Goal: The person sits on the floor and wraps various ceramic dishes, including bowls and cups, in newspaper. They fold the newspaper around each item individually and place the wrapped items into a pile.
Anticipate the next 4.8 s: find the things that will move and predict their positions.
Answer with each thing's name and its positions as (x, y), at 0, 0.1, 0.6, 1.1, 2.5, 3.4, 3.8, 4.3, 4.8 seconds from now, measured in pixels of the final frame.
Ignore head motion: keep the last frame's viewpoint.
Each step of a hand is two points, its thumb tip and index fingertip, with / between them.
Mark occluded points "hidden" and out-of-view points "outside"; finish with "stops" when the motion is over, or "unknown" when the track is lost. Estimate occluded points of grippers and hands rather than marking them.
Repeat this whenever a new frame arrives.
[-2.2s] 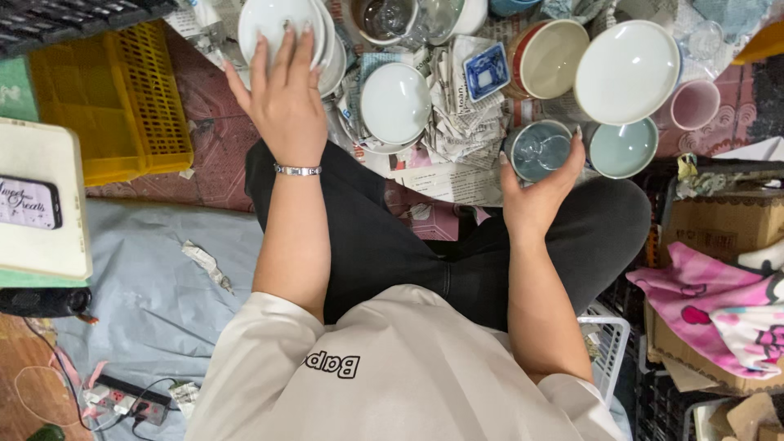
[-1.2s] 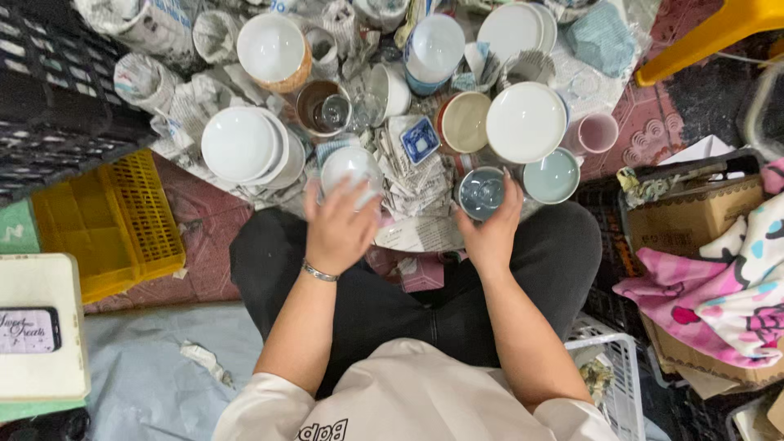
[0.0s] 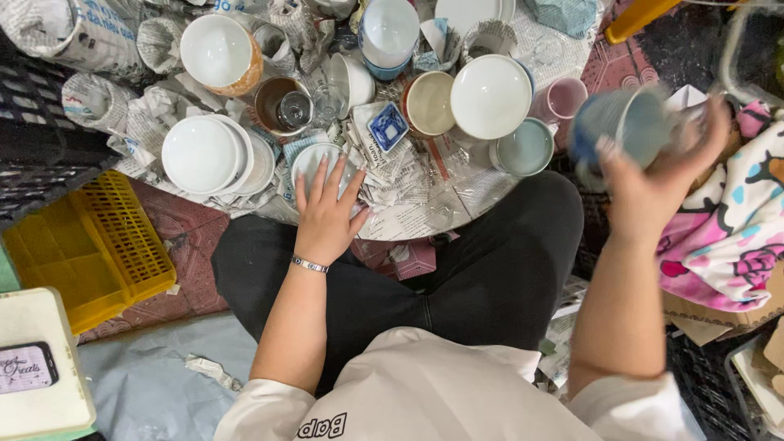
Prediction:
blue-grey ceramic mug: (619, 130) (664, 76) (587, 31) (574, 12) (561, 26) stops
newspaper sheet with blue headline: hidden hidden hidden hidden hidden outside outside (352, 7) (389, 246)
left hand: (366, 210)/(362, 172) (368, 211)/(363, 171) (368, 209)/(360, 171) (371, 205)/(359, 167) (388, 236)/(385, 231) (367, 227)/(369, 222) (367, 227)/(370, 218) (366, 232)/(371, 198) (386, 252)/(374, 216)
right hand: (602, 161)/(707, 116) (638, 111)/(742, 63) (568, 52)/outside (548, 36)/outside (403, 146)/(391, 130) (341, 30)/(346, 24) (337, 12)/(342, 12) (400, 66)/(391, 62) (406, 277)/(401, 267)

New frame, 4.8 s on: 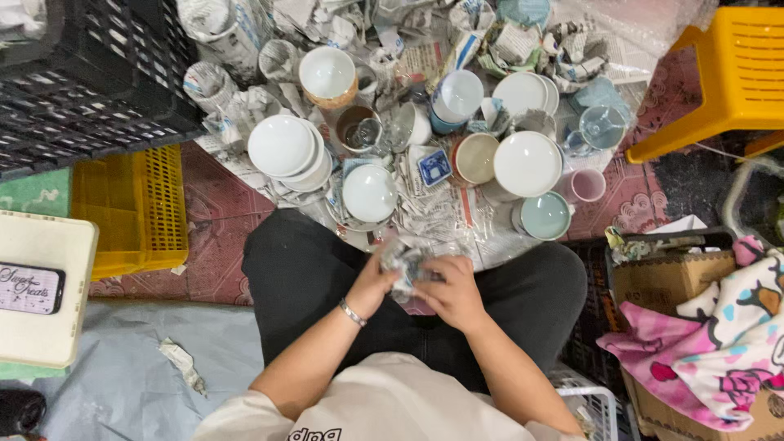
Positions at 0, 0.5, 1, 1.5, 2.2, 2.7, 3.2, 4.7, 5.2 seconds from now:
newspaper sheet with blue headline: (408, 265) (412, 242) (402, 245) (401, 252) (409, 250) (413, 266) (421, 272) (416, 271) (422, 260)
small brown cup with white interior: hidden hidden hidden hidden hidden hidden (404, 263) (423, 256) (484, 222)
left hand: (401, 273)/(396, 239) (390, 260)/(384, 220) (390, 245)/(385, 223) (368, 238)/(384, 224) (413, 266)/(399, 233) (409, 268)/(403, 237) (372, 245)/(389, 230) (389, 242)/(397, 245) (374, 239)/(385, 245)
right hand: (418, 296)/(416, 285) (448, 252)/(450, 252) (425, 290)/(433, 273) (438, 261)/(442, 254) (420, 275)/(429, 254) (426, 266)/(444, 251) (440, 260)/(445, 247) (429, 290)/(430, 275) (469, 246)/(478, 242)

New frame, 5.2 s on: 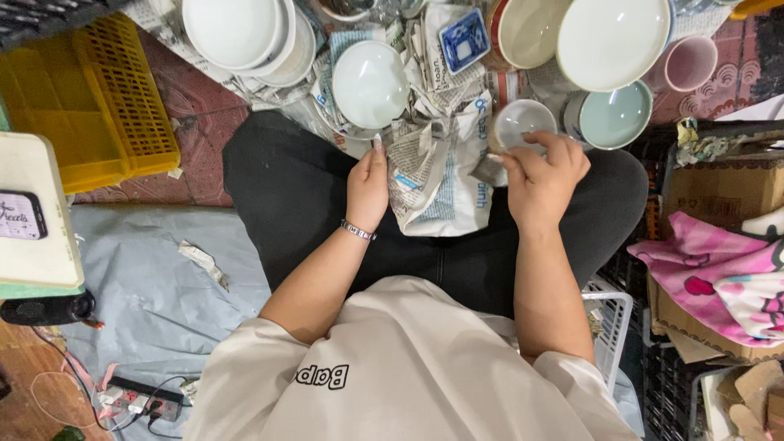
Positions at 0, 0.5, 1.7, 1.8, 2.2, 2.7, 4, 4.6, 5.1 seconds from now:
newspaper sheet with blue headline: (439, 174) (445, 175) (318, 287) (325, 259) (337, 281) (313, 250) (320, 261) (314, 214) (328, 216)
left hand: (379, 146)/(394, 151) (374, 147)/(394, 144) (236, 300)/(233, 287) (278, 334)/(277, 319) (334, 304)/(324, 265) (264, 229)/(239, 203) (303, 349)/(294, 288) (261, 253)/(269, 276) (346, 240)/(323, 206)
right hand: (499, 158)/(512, 152) (501, 171)/(516, 139) (384, 243)/(392, 238) (390, 236)/(393, 230) (392, 276)/(398, 268) (394, 270)/(393, 262) (378, 249)/(374, 232) (385, 190)/(386, 199) (385, 187)/(393, 193)

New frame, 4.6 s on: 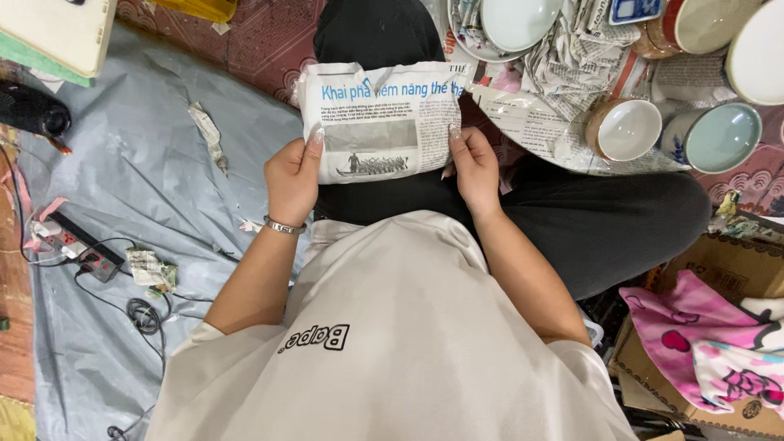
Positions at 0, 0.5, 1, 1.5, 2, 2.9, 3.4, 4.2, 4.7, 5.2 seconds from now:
newspaper sheet with blue headline: (382, 123) (395, 131) (411, 114) (413, 98) (373, 125) (383, 125) (381, 132) (381, 146) (378, 141) (440, 165)
left hand: (319, 133)/(310, 162) (407, 160)/(406, 114) (402, 143)/(379, 94) (406, 178)/(400, 128) (406, 183)/(384, 125) (385, 169)/(377, 101) (384, 205)/(374, 104) (360, 145)/(358, 136) (368, 163)/(356, 151) (426, 152)/(406, 111)
right hand: (455, 135)/(448, 145) (458, 131)/(459, 141) (462, 160)/(451, 174) (448, 141)/(449, 126) (416, 163)/(392, 149) (433, 176)/(403, 168) (427, 146)/(405, 135) (402, 131)/(418, 138) (411, 146)/(414, 144) (476, 159)/(462, 156)

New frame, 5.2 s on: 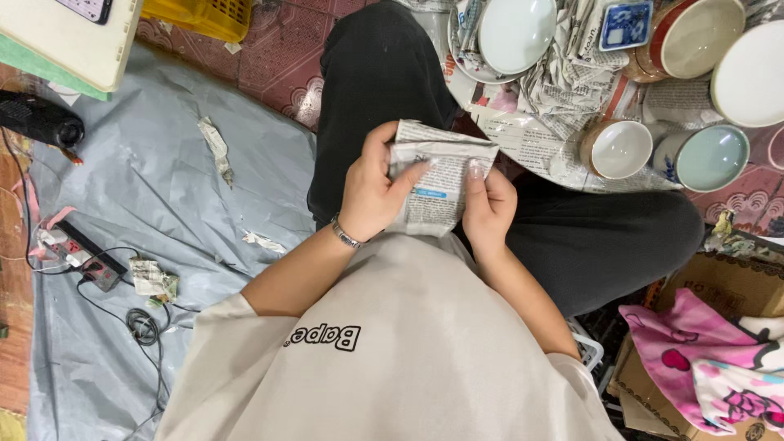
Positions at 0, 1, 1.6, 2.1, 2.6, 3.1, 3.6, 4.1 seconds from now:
newspaper sheet with blue headline: (437, 178) (434, 178) (438, 184) (439, 188) (459, 176) (451, 175) (462, 147) (530, 107)
left hand: (423, 165)/(403, 125) (410, 143)/(413, 146) (425, 153)/(418, 147) (428, 149)/(414, 168) (437, 186)/(429, 177) (410, 145)/(428, 169) (447, 146)/(446, 136) (501, 114)/(500, 118)
right hand: (473, 171)/(460, 168) (461, 179)/(452, 173) (462, 181)/(458, 164) (489, 165)/(470, 165) (471, 175)/(466, 165) (469, 180)/(463, 172) (487, 160)/(481, 143) (573, 141)/(577, 133)

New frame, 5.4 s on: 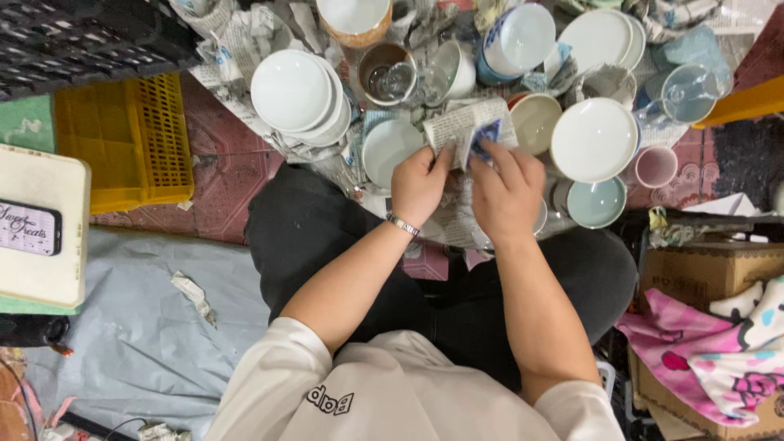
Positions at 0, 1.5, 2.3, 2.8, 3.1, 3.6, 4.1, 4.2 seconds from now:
blue and white square dish: (485, 138) (460, 138) stops
left hand: (450, 148)/(440, 169) (427, 179)/(425, 177) (451, 183)/(449, 152) (436, 179)/(443, 170) (430, 164)/(440, 162) (429, 155)/(437, 153) (430, 156)/(438, 153) (429, 167)/(432, 151)
right hand: (480, 172)/(475, 160) (437, 186)/(456, 151) (455, 185)/(469, 148) (573, 55)/(581, 31) outside outside outside (581, 6)/outside

